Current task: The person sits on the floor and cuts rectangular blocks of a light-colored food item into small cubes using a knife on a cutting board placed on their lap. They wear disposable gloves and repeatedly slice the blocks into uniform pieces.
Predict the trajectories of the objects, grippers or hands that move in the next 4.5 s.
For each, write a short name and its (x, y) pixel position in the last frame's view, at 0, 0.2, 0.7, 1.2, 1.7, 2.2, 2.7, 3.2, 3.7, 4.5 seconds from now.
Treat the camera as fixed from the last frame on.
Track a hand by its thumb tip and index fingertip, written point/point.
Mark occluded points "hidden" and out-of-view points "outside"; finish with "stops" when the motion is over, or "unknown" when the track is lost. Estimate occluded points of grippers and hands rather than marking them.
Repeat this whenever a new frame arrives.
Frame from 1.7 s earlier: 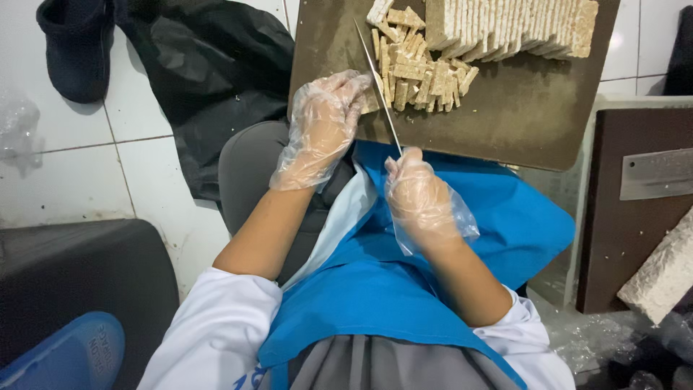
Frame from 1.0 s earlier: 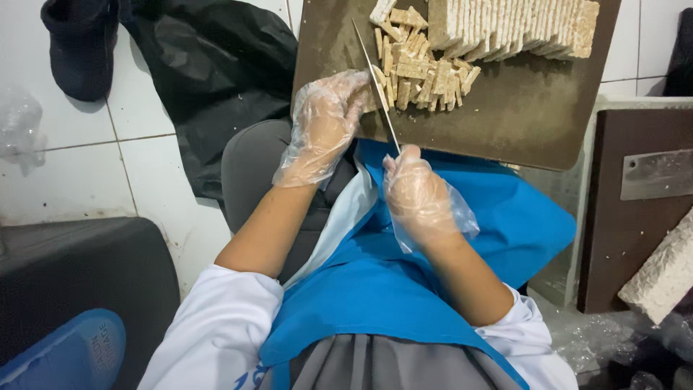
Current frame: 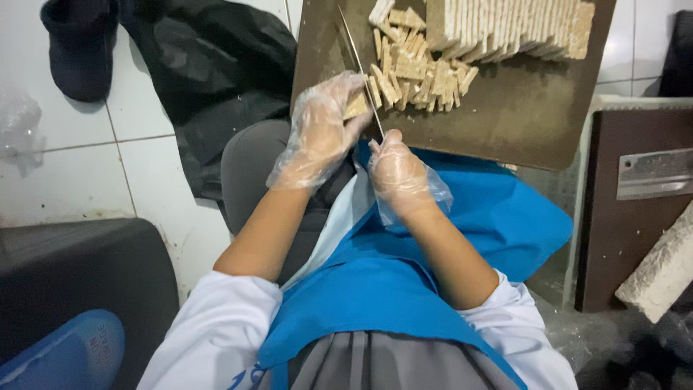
white-handled kitchen knife: (368, 92) (374, 91) (375, 109) (371, 87) (363, 87) (369, 103) (364, 98) (357, 90) (365, 112) (360, 114)
left hand: (365, 114)/(361, 79) (357, 109)/(362, 71) (352, 103)/(358, 75) (356, 100)/(356, 78) (349, 98)/(354, 75) (348, 100)/(351, 81) (347, 94)/(346, 81) (341, 92)/(345, 79) (344, 93)/(343, 85) (342, 92)/(340, 91)
right hand: (371, 142)/(389, 143) (379, 139)/(395, 141) (383, 162)/(400, 165) (379, 142)/(396, 145) (370, 138)/(386, 139) (376, 158)/(394, 162) (374, 152)/(392, 158) (365, 134)/(381, 137) (376, 165)/(390, 169) (374, 163)/(389, 166)

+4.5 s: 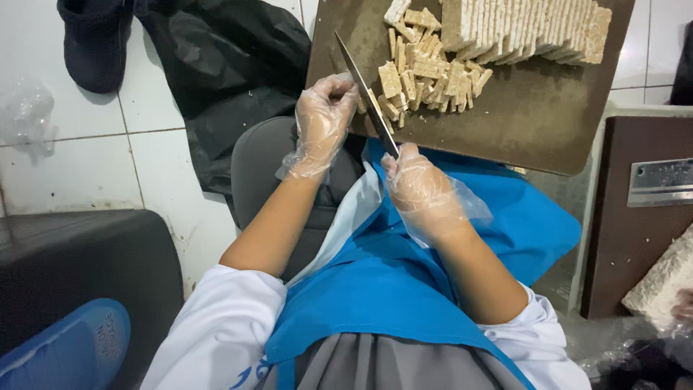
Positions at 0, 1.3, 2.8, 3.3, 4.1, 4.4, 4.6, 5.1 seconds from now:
white-handled kitchen knife: (374, 110) (518, 91) (571, 120) stops
large handful of tempeh sticks: (432, 77) (432, 77) (419, 83) (573, 177) hidden hidden hidden hidden
left hand: (356, 89)/(354, 88) (384, 50)/(361, 9) (400, 64)/(409, 48) (568, 137)/(574, 124) outside outside outside outside
right hand: (387, 160)/(401, 163) (476, 145)/(503, 124) (434, 75)/(436, 52) (567, 162)/(576, 130) outside outside outside (478, 148)/(486, 132)

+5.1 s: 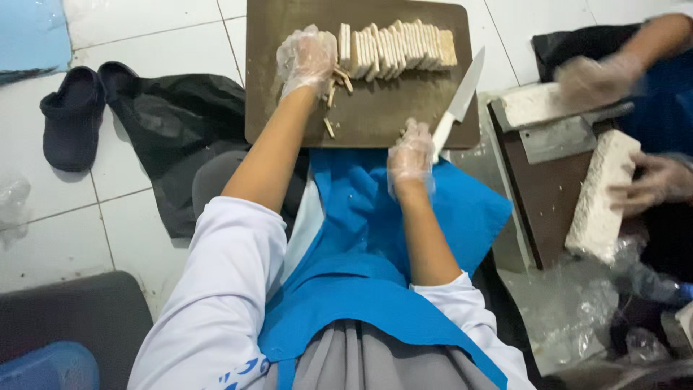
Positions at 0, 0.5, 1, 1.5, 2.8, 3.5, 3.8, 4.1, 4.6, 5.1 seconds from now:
small handful of tempeh sticks: (335, 81) (335, 81) (326, 75) (331, 94) (336, 177) (490, 204) hidden hidden hidden hidden
single tempeh slice: (329, 32) (328, 23) (304, 15) (304, 15) (304, 15) (304, 15) (304, 15) (304, 15) (304, 15) (293, 13)
left hand: (325, 32)/(320, 39) (321, 9)/(317, 11) (313, 33)/(313, 32) (329, 60)/(329, 62) (317, 158)/(329, 153) (519, 203)/(526, 178) outside outside (394, 39)/(380, 18) (317, 1)/(291, 6)
right hand: (402, 138)/(404, 124) (341, 89)/(345, 68) (321, 80)/(334, 61) (313, 94)/(328, 65) (313, 172)/(315, 161) (475, 210)/(466, 205) (620, 274)/(613, 266) (666, 290)/(667, 283) (547, 138)/(556, 130) (432, 134)/(452, 121)

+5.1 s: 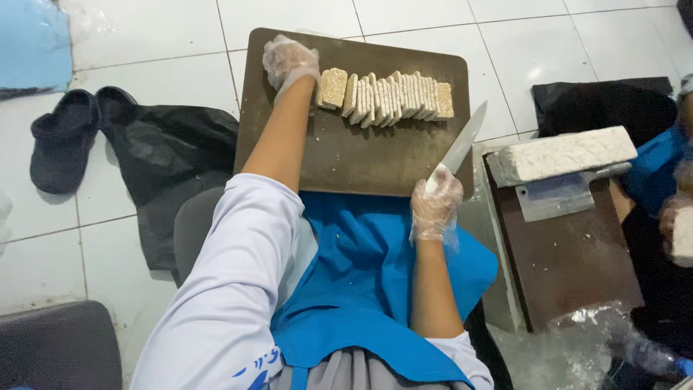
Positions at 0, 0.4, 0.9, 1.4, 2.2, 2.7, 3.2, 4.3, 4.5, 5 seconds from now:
white-handled kitchen knife: (454, 157) (458, 162) (443, 169) (393, 171) (358, 180) (357, 174) (359, 170) (355, 158) (351, 164) (350, 162)
small stack of tempeh slices: (332, 89) (332, 93) (325, 93) (328, 162) (329, 174) stops
left hand: (312, 49)/(286, 51) (332, 99)/(329, 78) (330, 100)/(313, 85) (338, 193)/(313, 139) (331, 189)/(329, 155) (330, 188)/(326, 150) (343, 196)/(326, 146) (336, 181)/(332, 156) (336, 183)/(332, 157) (336, 186)/(333, 162)
right hand: (425, 182)/(445, 171) (434, 185)/(446, 177) (423, 204)/(441, 188) (400, 234)/(400, 218) (364, 225)/(369, 213) (364, 223)/(369, 213) (368, 222)/(371, 209) (362, 209)/(372, 208) (358, 214)/(369, 214) (356, 209)/(368, 211)

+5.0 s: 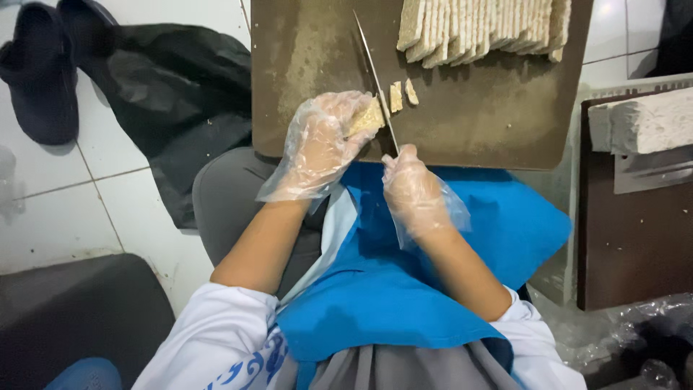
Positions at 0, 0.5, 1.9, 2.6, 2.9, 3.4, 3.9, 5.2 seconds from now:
white-handled kitchen knife: (382, 97) (384, 105) (379, 104) (375, 108) (369, 103) (370, 117) (368, 100) (362, 108)
small stack of tempeh slices: (363, 117) (359, 121) (349, 124) (340, 130) (341, 135) (340, 141) (336, 136) (334, 144)
left hand: (369, 136)/(366, 103) (365, 135)/(363, 98) (356, 123)/(357, 98) (357, 119)/(353, 100) (353, 118)/(355, 101) (355, 118)/(352, 101) (349, 112)/(346, 102) (349, 112)/(349, 106)
right hand: (388, 159)/(401, 160) (392, 170)/(404, 170) (388, 165)/(403, 166) (387, 167)/(401, 171) (383, 158)/(384, 163) (382, 175)/(397, 178) (380, 164)/(394, 165) (370, 158)/(386, 160)

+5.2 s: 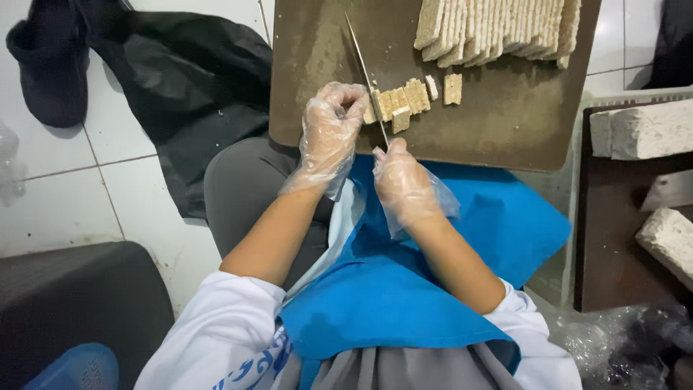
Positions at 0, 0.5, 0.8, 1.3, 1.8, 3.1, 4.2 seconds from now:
white-handled kitchen knife: (374, 102) (379, 107) (380, 117) (384, 82) (457, 81) (415, 89) (404, 81)
small stack of tempeh slices: (368, 110) (367, 111) (362, 113) (375, 112) (467, 93) stops
small stack of tempeh slices: (429, 24) (429, 24) (429, 24) (429, 24) (434, 11) (367, 85) (375, 90)
left hand: (363, 102)/(363, 97) (361, 99)/(358, 96) (361, 97)/(357, 96) (380, 108)/(371, 93) (453, 35)/outside (365, 128)/(339, 53) (379, 108)/(373, 65)
right hand: (378, 151)/(394, 154) (388, 161)/(402, 166) (390, 169)/(401, 175) (391, 130)/(401, 133) (442, 118)/(442, 124) (412, 138)/(419, 138) (406, 146)/(415, 146)

